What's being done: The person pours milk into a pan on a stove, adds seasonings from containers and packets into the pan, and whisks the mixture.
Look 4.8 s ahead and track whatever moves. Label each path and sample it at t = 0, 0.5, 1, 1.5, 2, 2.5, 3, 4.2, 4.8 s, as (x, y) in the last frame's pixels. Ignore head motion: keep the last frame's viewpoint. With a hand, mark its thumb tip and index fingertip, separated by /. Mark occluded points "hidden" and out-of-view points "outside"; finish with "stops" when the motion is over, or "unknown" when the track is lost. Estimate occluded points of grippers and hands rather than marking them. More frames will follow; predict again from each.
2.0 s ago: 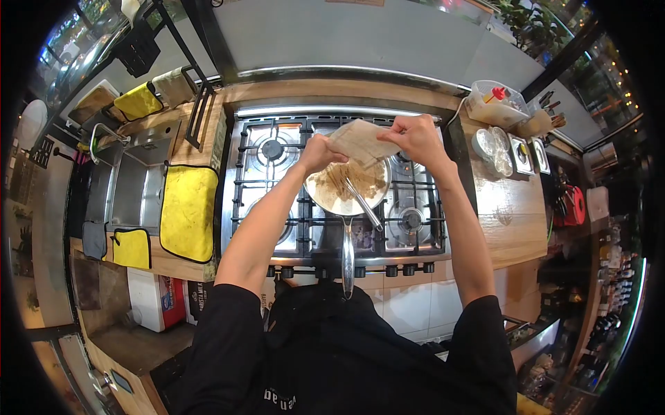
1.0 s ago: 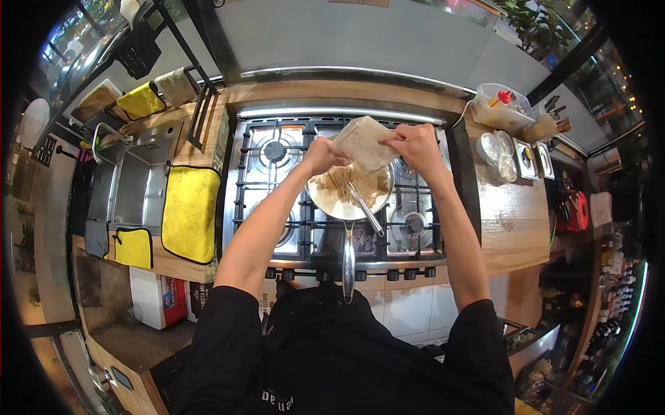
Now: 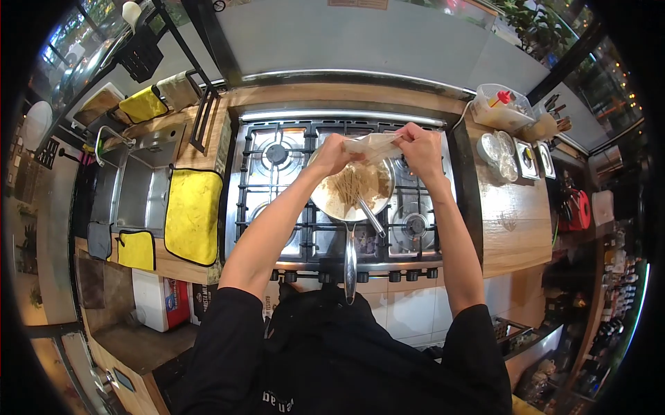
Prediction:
translucent plastic seasoning packet: (373, 147) (370, 144) (389, 149) (432, 262) outside outside hidden hidden hidden
left hand: (365, 159)/(359, 153) (361, 160)/(359, 147) (362, 154)/(365, 140) (451, 246)/(457, 243) outside outside outside outside outside
right hand: (397, 138)/(398, 134) (391, 133)/(392, 129) (417, 157)/(415, 149) (413, 276)/(416, 269) outside outside outside unknown

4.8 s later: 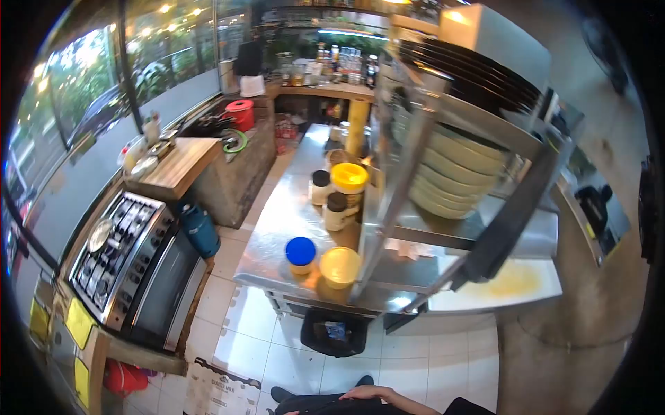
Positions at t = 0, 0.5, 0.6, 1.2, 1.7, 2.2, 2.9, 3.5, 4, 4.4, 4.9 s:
metal whisk: hidden hidden hidden (104, 231) (103, 220) (105, 222) (102, 226) (103, 224) (103, 231) (102, 230) (88, 225)

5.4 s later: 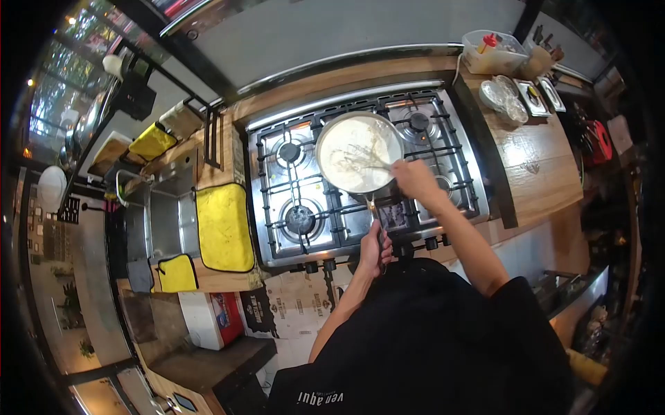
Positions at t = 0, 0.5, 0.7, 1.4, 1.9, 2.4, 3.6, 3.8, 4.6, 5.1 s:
metal whisk: (378, 165) (389, 145) (398, 146) (383, 167) (374, 186) (397, 166) (385, 152) (379, 146) (396, 159) (394, 173)
left hand: (375, 221)/(384, 237) (378, 219)/(386, 238) (375, 217)/(384, 237) (377, 223)/(388, 241) (374, 222)/(385, 239) (371, 240)/(371, 236) (359, 330)/(349, 323) (352, 334)/(345, 328) (370, 229)/(385, 239) (372, 232)/(386, 247)
right hand: (397, 177)/(399, 177) (409, 147)/(411, 147) (409, 160)/(411, 158) (390, 189)/(393, 187) (384, 193)/(388, 191) (413, 157)/(413, 155) (402, 139)/(406, 136) (401, 141)/(404, 140) (413, 164)/(416, 165) (407, 184)/(408, 181)

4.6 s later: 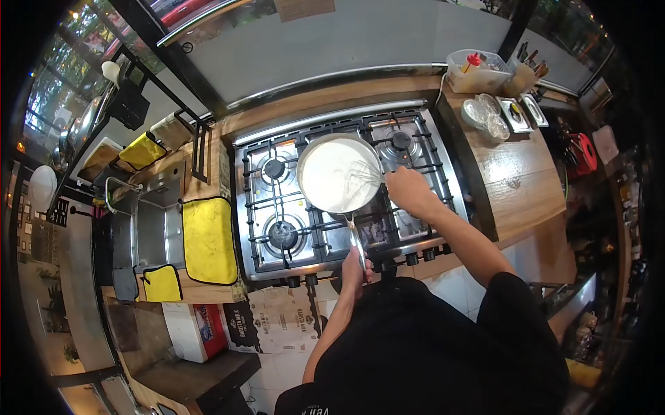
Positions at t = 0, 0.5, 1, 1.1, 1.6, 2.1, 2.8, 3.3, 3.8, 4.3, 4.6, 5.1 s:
metal whisk: (375, 177) (372, 190) (360, 203) (350, 192) (351, 182) (358, 192) (370, 162) (367, 182) (359, 201) (364, 178) (362, 185) (355, 190)
left hand: (350, 245)/(365, 254) (352, 248)/(366, 262) (352, 247)/(367, 263) (351, 248)/(366, 266) (352, 247)/(366, 264) (356, 253)/(366, 263) (302, 304)/(308, 304) (319, 339)/(319, 333) (335, 342)/(329, 333) (324, 334)/(320, 323) (324, 329)/(322, 317) (328, 321)/(329, 308)
right hand: (392, 182)/(395, 183) (386, 201)/(387, 198) (367, 216)/(371, 215) (364, 214)/(367, 212) (359, 207)/(364, 205) (372, 196)/(373, 196) (386, 167)/(390, 163) (384, 192)/(386, 189) (355, 207)/(361, 205) (378, 173)/(384, 172) (380, 179)/(382, 177) (400, 193)/(402, 191)

